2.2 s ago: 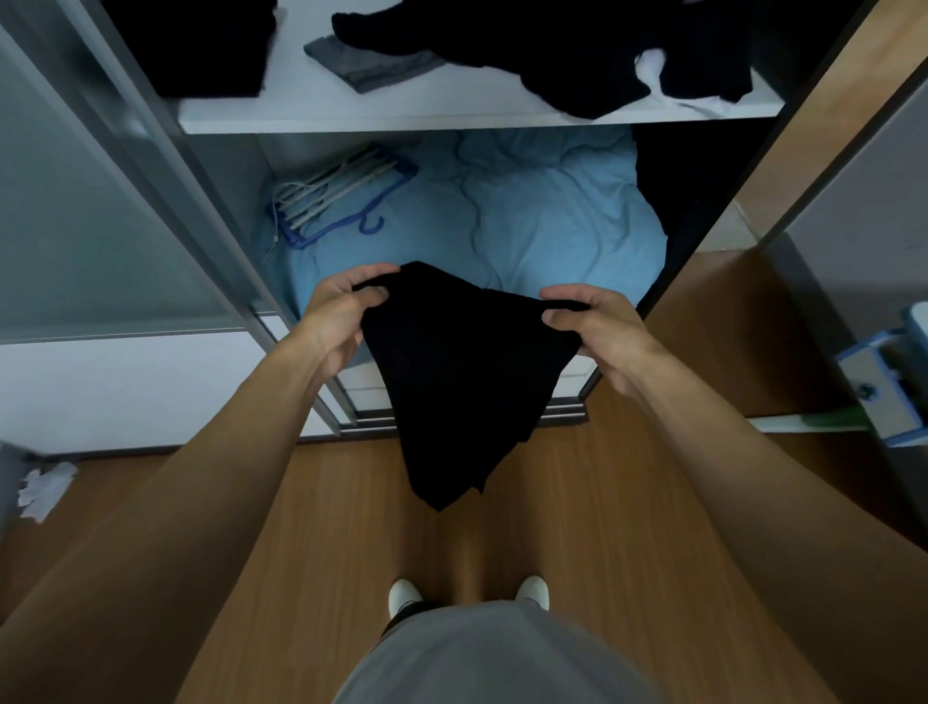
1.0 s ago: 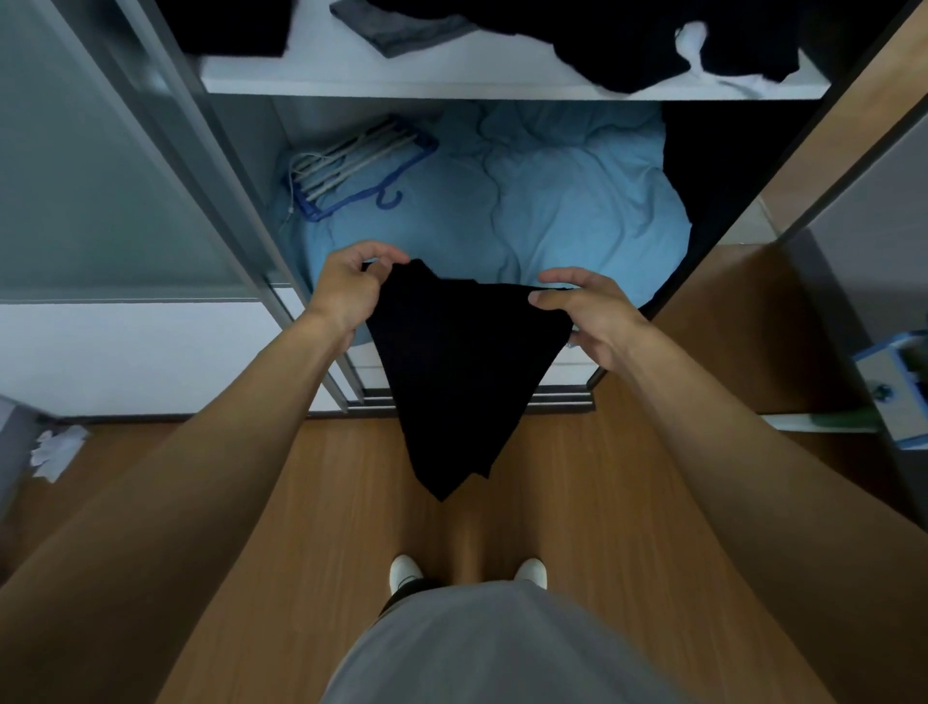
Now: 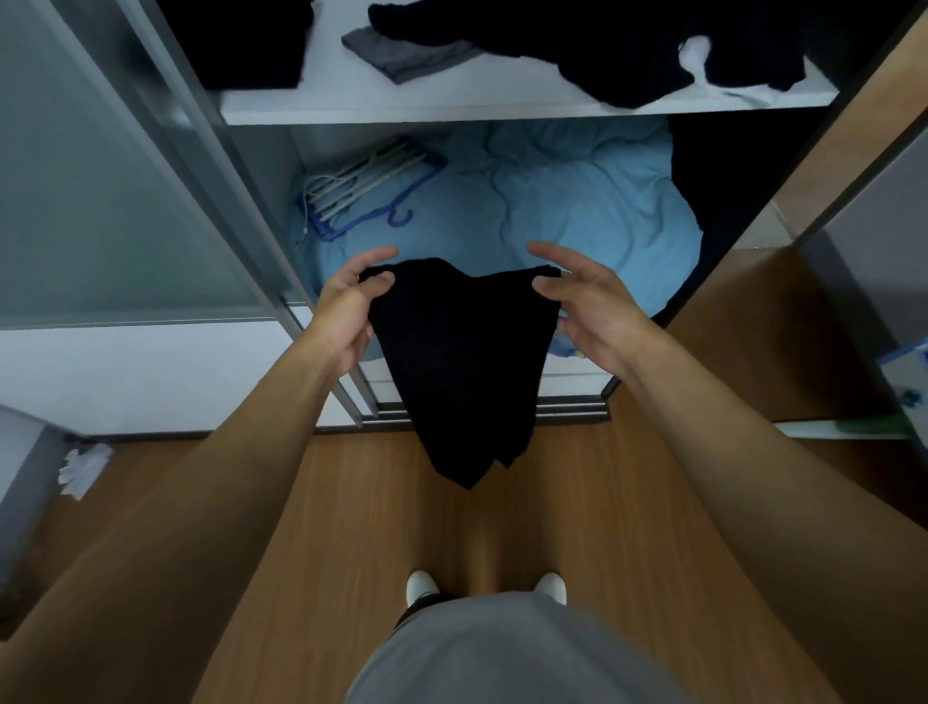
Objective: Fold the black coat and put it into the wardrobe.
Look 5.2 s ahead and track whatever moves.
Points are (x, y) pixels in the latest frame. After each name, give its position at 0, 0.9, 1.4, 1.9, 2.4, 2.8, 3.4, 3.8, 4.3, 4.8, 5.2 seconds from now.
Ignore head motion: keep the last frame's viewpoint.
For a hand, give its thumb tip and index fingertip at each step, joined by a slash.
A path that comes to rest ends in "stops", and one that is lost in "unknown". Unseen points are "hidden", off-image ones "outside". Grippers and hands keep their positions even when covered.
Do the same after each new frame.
black coat: (464, 360) (483, 387) (497, 376) (487, 393) (512, 374) (520, 345) (500, 379) (505, 386) (447, 384) (442, 382) (450, 375)
left hand: (388, 279)/(400, 255) (432, 328)/(421, 297) (431, 337)/(432, 300) (436, 330)/(430, 325) (453, 320)/(446, 291) (489, 251)/(494, 250) (383, 303)/(422, 306) (452, 345)/(462, 339) (411, 338)/(414, 320) (421, 322)/(413, 306) (397, 307)/(403, 307)
right hand: (532, 284)/(525, 249) (554, 317)/(545, 320) (542, 321)/(544, 284) (559, 326)/(554, 328) (550, 293)/(539, 296) (560, 345)/(572, 312) (533, 290)/(505, 308) (570, 277)/(528, 287) (532, 341)/(535, 360) (507, 324)/(520, 339) (529, 296)/(508, 304)

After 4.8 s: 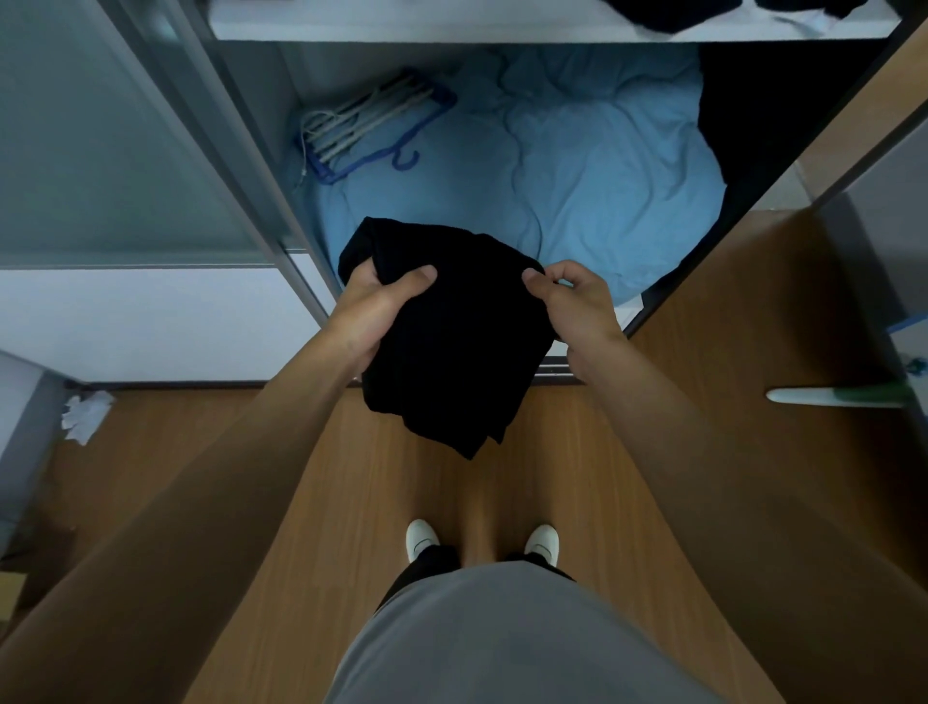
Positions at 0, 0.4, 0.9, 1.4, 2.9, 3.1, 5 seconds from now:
black coat: (452, 331) (459, 321) (464, 302) (459, 304) (390, 246) (380, 227) outside
left hand: (432, 266)/(423, 249) (407, 250)/(412, 250) (411, 273)/(428, 225) (422, 253)/(434, 199) (404, 239)/(435, 123) (408, 229)/(384, 214) outside
right hand: (523, 271)/(536, 287) (548, 241)/(525, 249) (535, 288)/(546, 231) (530, 321)/(537, 298) (458, 215)/(437, 189) (441, 197)/(427, 169) outside

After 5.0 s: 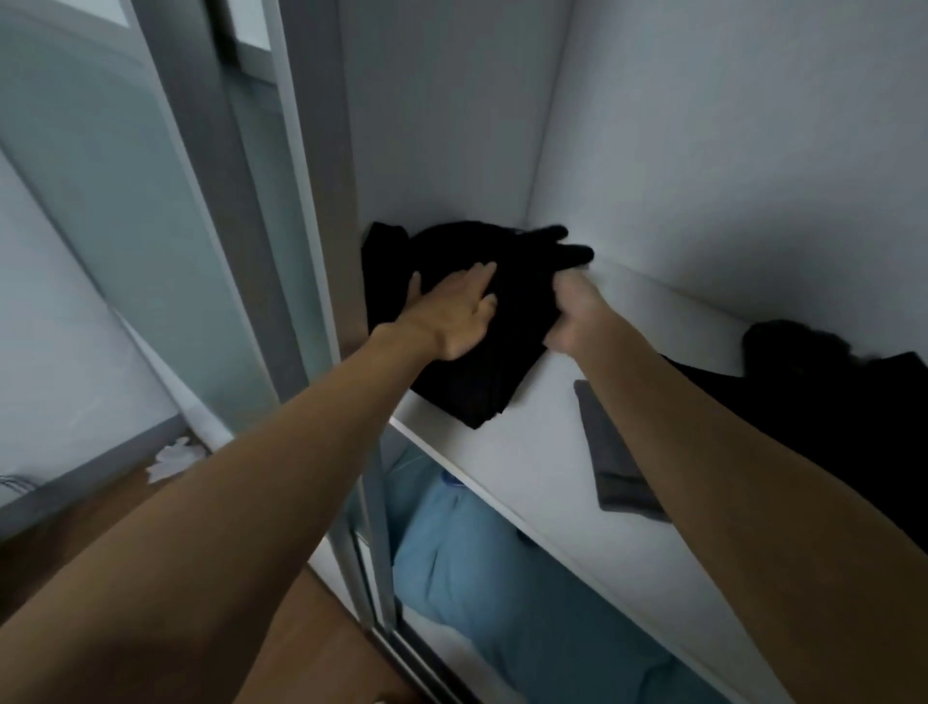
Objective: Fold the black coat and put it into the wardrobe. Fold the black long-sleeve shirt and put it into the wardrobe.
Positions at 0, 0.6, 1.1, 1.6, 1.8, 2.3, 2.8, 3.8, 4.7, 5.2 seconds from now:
black coat: (493, 305) (501, 295) (521, 296) (500, 292) (499, 287) (466, 299) (484, 307) stops
black long-sleeve shirt: (856, 435) (856, 435) (856, 435) (856, 435) (856, 435) (856, 435) (856, 435) (896, 485) outside (782, 507)
left hand: (487, 293)/(487, 259) (468, 264)/(474, 246) (513, 247)/(516, 222) (443, 231)/(410, 230) (435, 229)/(412, 190) (488, 305)/(469, 280) (639, 347)/(626, 321) (783, 505)/(775, 536) outside outside
right hand: (544, 281)/(519, 278) (546, 288)/(548, 270) (605, 258)/(593, 263) (542, 268)/(550, 276) (555, 258)/(561, 267) (495, 278)/(495, 261) (648, 339)/(642, 325) outside outside outside

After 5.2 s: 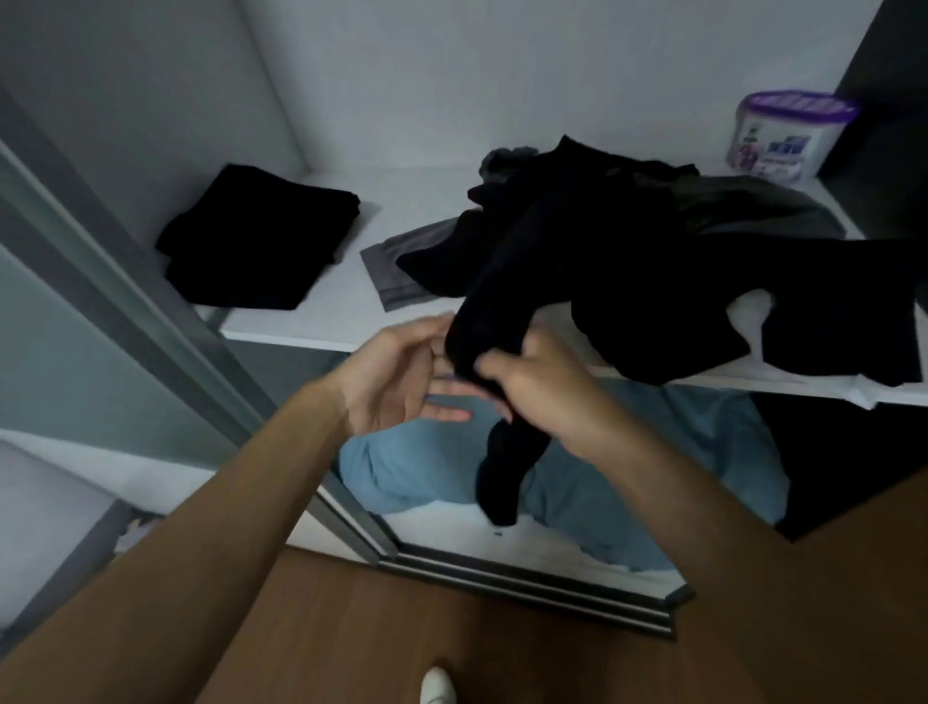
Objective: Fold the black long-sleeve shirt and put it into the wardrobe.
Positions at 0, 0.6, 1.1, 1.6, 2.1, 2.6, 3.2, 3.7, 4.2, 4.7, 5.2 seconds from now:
black long-sleeve shirt: (515, 269) (481, 438) (367, 621) outside outside outside outside outside outside outside outside
left hand: (464, 329)/(494, 360) (426, 596)/(444, 588) (212, 694)/(326, 625) (222, 670)/(267, 655) outside/(337, 679) outside outside/(295, 696) outside/(305, 698) outside outside outside
right hand: (479, 361)/(474, 365) (490, 502)/(491, 467) outside/(351, 684) outside outside outside outside outside outside outside outside

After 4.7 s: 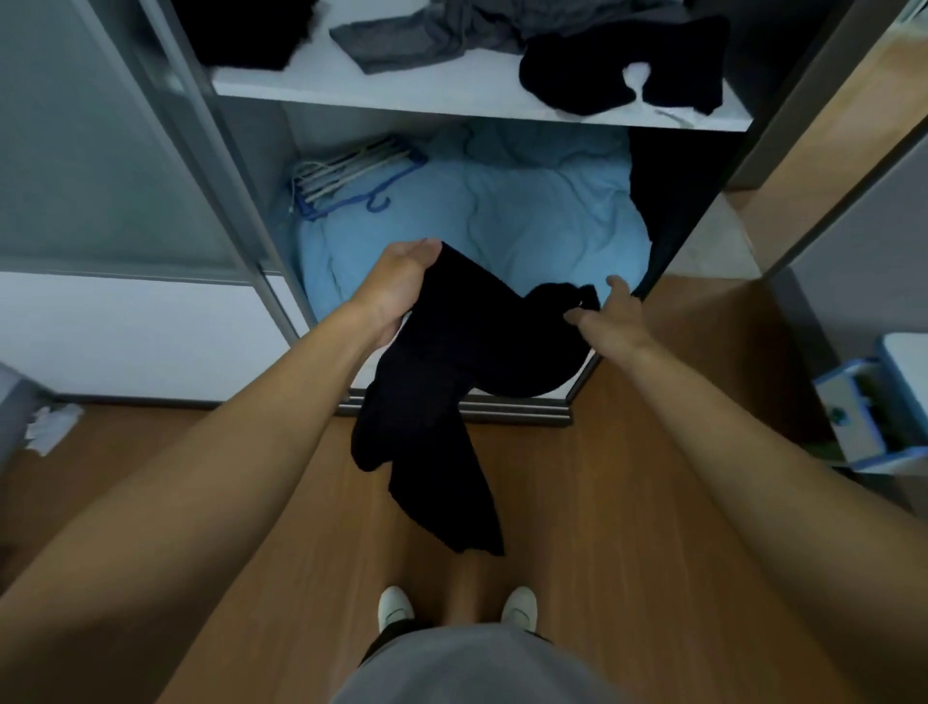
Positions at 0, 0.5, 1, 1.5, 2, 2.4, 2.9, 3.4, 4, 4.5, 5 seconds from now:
black long-sleeve shirt: (450, 363) (437, 325) (440, 370) (485, 388) (449, 375) (452, 348) (444, 340) (470, 351) (465, 347) (479, 380) (460, 374)
left hand: (439, 247)/(457, 268) (421, 214)/(431, 246) (331, 272)/(346, 297) (464, 356)/(479, 310) (433, 290)/(467, 280) (438, 285)/(463, 263) (396, 297)/(419, 281) (453, 246)/(463, 254) (409, 296)/(426, 291) (426, 284)/(439, 296) (392, 246)/(407, 234)
right hand: (564, 313)/(597, 286) (462, 314)/(468, 324) (531, 258)/(509, 270) (450, 285)/(453, 298) (489, 352)/(505, 381) (512, 339)/(536, 266) (512, 246)/(503, 245) (472, 287)/(474, 270) (511, 249)/(494, 247) (471, 270)/(470, 290) (516, 371)/(538, 381)

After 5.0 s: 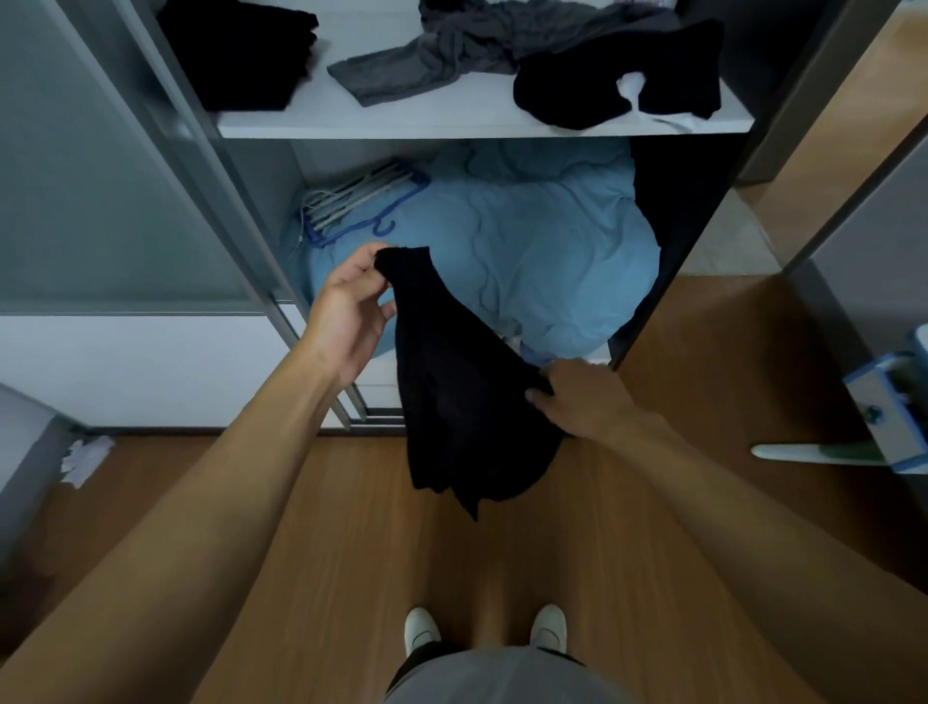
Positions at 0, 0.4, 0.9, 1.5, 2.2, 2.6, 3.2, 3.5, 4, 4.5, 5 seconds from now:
black long-sleeve shirt: (467, 399) (468, 369) (484, 415) (489, 458) (473, 423) (458, 422) (445, 432) (453, 449) (479, 428) (441, 408) (474, 400)
left hand: (391, 278)/(403, 266) (358, 322)/(374, 317) (408, 325)/(434, 318) (440, 317)/(465, 382) (486, 361)/(490, 367) (430, 329)/(451, 320) (410, 356)/(393, 378) (380, 394)/(370, 409) (396, 410)/(378, 409) (346, 318)/(339, 355) (420, 336)/(432, 345)
right hand: (525, 391)/(548, 400) (547, 329)/(563, 292) (542, 313)/(527, 320) (478, 348)/(500, 371) (502, 368)/(483, 331) (497, 355)/(497, 350) (508, 343)/(531, 354) (504, 400)/(532, 405) (550, 321)/(536, 327) (542, 374)/(562, 381) (541, 330)/(535, 341)

